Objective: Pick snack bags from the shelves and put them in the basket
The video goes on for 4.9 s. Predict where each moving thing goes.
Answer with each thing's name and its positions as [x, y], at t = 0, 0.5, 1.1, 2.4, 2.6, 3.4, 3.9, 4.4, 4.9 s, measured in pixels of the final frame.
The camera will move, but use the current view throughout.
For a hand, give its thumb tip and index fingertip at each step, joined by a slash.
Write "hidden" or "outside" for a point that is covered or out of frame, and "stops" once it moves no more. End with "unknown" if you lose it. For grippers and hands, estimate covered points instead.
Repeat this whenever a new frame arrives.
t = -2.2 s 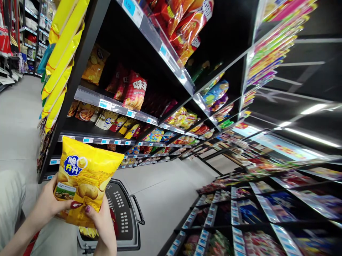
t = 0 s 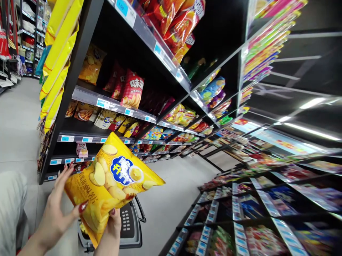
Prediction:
yellow potato chip bag: [107, 183] [93, 186] [83, 183] [80, 183] [81, 182] [81, 184] [78, 184] [82, 182] [85, 181]
left hand: [81, 199]/[74, 169] [78, 204]/[79, 181] [75, 199]/[74, 171] [75, 189]/[71, 175] [71, 187]/[71, 173] [76, 196]/[73, 178] [75, 195]/[73, 183] [71, 193]/[71, 174] [76, 195]/[70, 171]

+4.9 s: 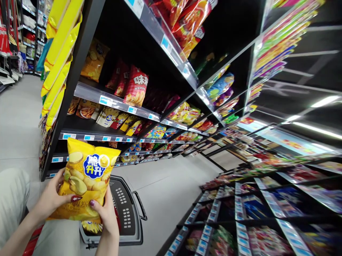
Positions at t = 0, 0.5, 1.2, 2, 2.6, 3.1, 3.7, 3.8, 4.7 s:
yellow potato chip bag: [87, 179] [88, 177] [85, 179] [80, 181] [79, 177] stops
left hand: [78, 194]/[72, 169] [79, 197]/[75, 176] [79, 190]/[75, 167] [71, 186]/[69, 169] [75, 186]/[69, 172] [75, 190]/[70, 172] stops
right hand: [91, 200]/[98, 174] [92, 192]/[97, 174] unknown

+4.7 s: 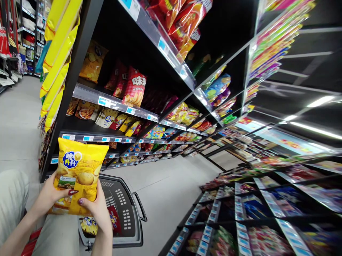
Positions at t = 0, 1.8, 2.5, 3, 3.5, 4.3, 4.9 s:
yellow potato chip bag: [79, 177] [65, 177] [69, 178] [71, 177] [72, 179] [73, 172] [60, 165]
left hand: [75, 189]/[68, 173] [55, 171]/[64, 170] [62, 187]/[66, 172] [64, 189]/[66, 173] [64, 184]/[62, 173] [60, 169]/[55, 160] [56, 180]/[58, 163]
right hand: [78, 199]/[87, 175] [80, 193]/[83, 176] [80, 199]/[85, 179] [78, 206]/[84, 178] [75, 210]/[83, 181] [73, 195]/[85, 175] [68, 194]/[68, 181]

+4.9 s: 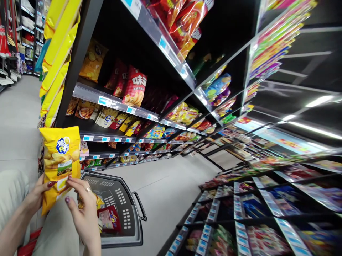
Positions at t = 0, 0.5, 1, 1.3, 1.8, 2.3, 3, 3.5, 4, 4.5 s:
yellow potato chip bag: [60, 165] [72, 175] [73, 175] [71, 173] [87, 170] [90, 175] [86, 175] [88, 175] [74, 183] [73, 183]
left hand: [56, 180]/[58, 163] [57, 186]/[61, 185] [57, 187]/[60, 185] [58, 186]/[60, 182] [62, 183]/[73, 167] [70, 181]/[63, 161] [71, 196]/[73, 177] [73, 196]/[74, 177] [70, 190]/[69, 174] [65, 185]/[66, 172]
right hand: [68, 195]/[68, 181] [87, 187]/[89, 175] [86, 189]/[89, 175] [86, 184]/[91, 173] [73, 192]/[88, 168] unknown

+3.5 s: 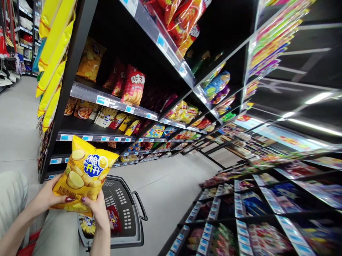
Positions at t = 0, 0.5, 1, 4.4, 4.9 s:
yellow potato chip bag: [87, 176] [72, 184] [71, 184] hidden hidden
red checkered snack bag: [134, 87] [134, 87] [134, 87] hidden [179, 60]
left hand: [71, 197]/[73, 177] [67, 192]/[67, 175] [63, 186]/[64, 173] unknown
right hand: [82, 198]/[88, 182] [73, 213]/[80, 180] [73, 211]/[81, 177] unknown

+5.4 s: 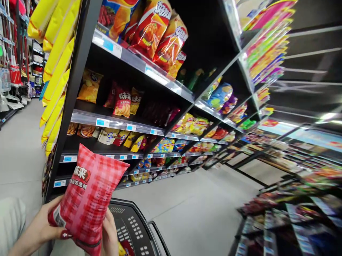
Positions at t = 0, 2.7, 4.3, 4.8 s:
red checkered snack bag: [90, 198] [82, 206] [121, 236] [136, 253]
left hand: [67, 231]/[76, 195] [65, 247]/[69, 206] [52, 205]/[64, 199] [54, 206]/[64, 200]
right hand: [102, 214]/[98, 200] [82, 246]/[89, 203] [108, 244]/[105, 242] [104, 249]/[97, 241]

